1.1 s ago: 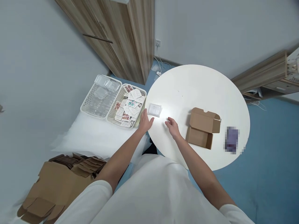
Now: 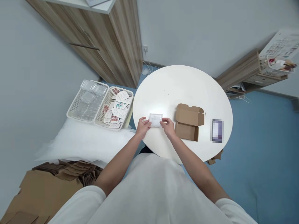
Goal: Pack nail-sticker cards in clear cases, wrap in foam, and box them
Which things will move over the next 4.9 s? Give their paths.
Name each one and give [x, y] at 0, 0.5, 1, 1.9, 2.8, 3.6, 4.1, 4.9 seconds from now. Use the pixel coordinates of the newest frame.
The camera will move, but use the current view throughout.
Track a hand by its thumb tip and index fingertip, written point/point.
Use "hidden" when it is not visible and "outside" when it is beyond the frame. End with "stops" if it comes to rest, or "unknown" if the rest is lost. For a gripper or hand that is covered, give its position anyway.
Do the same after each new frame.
brown cardboard mailer box: [188, 126] [188, 126] [188, 126] [188, 125] [185, 125] [187, 128] [187, 133] [182, 133]
white foam-wrapped case: [156, 120] [187, 130] [188, 131] [186, 133] [186, 133] [186, 133] hidden hidden
left hand: [151, 122]/[147, 118] [181, 132]/[180, 128] [184, 136]/[182, 130] [177, 135]/[175, 130] [170, 112]/[172, 115] [171, 116]/[176, 117] [175, 123]/[178, 126] [173, 134]/[169, 129]
right hand: [161, 122]/[162, 120] [192, 134]/[191, 130] [190, 136]/[188, 133] [194, 138]/[193, 133] [207, 119]/[197, 117] [211, 125]/[198, 122] [207, 131]/[196, 129] [191, 139]/[193, 136]

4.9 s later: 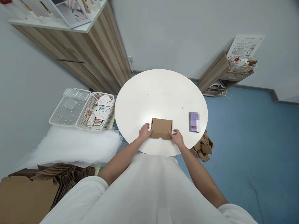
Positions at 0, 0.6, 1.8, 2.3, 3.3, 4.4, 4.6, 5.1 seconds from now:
brown cardboard mailer box: [162, 128] [162, 129] [163, 128] [162, 128] [162, 128] [161, 136] [161, 135] [217, 152]
left hand: [153, 129]/[150, 125] [154, 137]/[154, 128] [154, 127]/[153, 119] [154, 127]/[154, 121] [153, 126]/[152, 122] [155, 137]/[153, 129] [156, 137]/[153, 129] [213, 155]/[207, 141]
right hand: [170, 132]/[173, 130] [166, 142]/[171, 131] [174, 125]/[176, 133] [174, 124]/[174, 133] [172, 131]/[171, 126] [168, 142]/[172, 138] [168, 142]/[171, 138] [222, 158]/[221, 155]

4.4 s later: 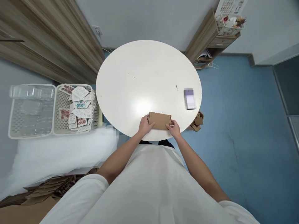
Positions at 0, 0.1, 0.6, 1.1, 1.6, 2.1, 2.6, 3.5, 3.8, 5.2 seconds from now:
brown cardboard mailer box: [160, 121] [160, 120] [211, 123] [219, 116] hidden hidden hidden hidden hidden hidden
left hand: [154, 123]/[149, 115] [155, 123]/[150, 115] [210, 127]/[203, 115] unknown
right hand: [167, 125]/[170, 120] [167, 124]/[170, 120] [216, 127]/[215, 125] [221, 128]/[222, 126] [201, 121]/[200, 117] [149, 125]/[147, 123] [134, 130]/[133, 129] [91, 142]/[92, 138] [74, 133]/[75, 130] [68, 115]/[68, 117]

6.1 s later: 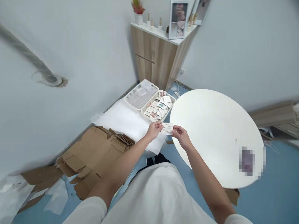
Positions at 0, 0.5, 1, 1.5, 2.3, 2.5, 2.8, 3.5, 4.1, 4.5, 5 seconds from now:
card of brown nail stickers: [167, 129] [194, 148] [224, 156] [223, 152] [221, 154] [221, 155] [220, 156] [212, 155] [203, 150] [186, 137] [181, 132]
left hand: [165, 126]/[164, 125] [192, 145]/[189, 140] [227, 158]/[226, 153] [223, 149]/[222, 152] [217, 151]/[215, 144] [216, 157]/[216, 143] [215, 160]/[218, 146] [207, 158]/[208, 147] [197, 152]/[199, 143] [181, 139]/[183, 133] [177, 137]/[179, 131]
right hand: [173, 131]/[172, 128] [200, 155]/[199, 152] [225, 161]/[225, 156] [234, 160]/[232, 154] [231, 155]/[227, 154] [231, 155]/[227, 153] [229, 158]/[225, 153] [214, 162]/[217, 152] [205, 157]/[207, 147] [189, 143]/[190, 133] [182, 139]/[184, 132]

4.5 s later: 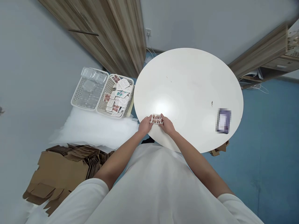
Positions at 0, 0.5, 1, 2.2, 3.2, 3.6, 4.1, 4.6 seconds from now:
card of brown nail stickers: [156, 119] [149, 116] [146, 108] [145, 105] stops
clear plastic case: hidden hidden hidden hidden hidden hidden [78, 71] [86, 74]
left hand: [152, 123]/[153, 116] [146, 123]/[147, 116] [144, 119]/[144, 110] [142, 119]/[141, 110] [107, 156]/[106, 141] [84, 134]/[86, 124] [76, 81]/[76, 80] [86, 79]/[85, 75]
right hand: [160, 124]/[160, 114] [152, 124]/[153, 115] [145, 120]/[147, 111] [147, 119]/[150, 108] [126, 139]/[122, 134] [110, 122]/[108, 119] [96, 81]/[96, 76] [96, 79]/[95, 69]

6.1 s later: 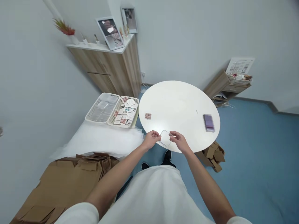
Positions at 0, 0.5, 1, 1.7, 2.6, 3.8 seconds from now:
clear plastic case: [165, 138] [185, 131] [183, 123] [183, 125] [187, 128] [185, 130]
left hand: [162, 138]/[159, 136] [182, 129]/[179, 128] [182, 130]/[179, 129] [178, 125]/[177, 124] [184, 135]/[181, 125] [184, 137]/[179, 127]
right hand: [170, 137]/[169, 132] [186, 129]/[183, 127] [188, 123]/[187, 124] [187, 131]/[187, 128] [189, 136]/[189, 131] [187, 137]/[188, 132]

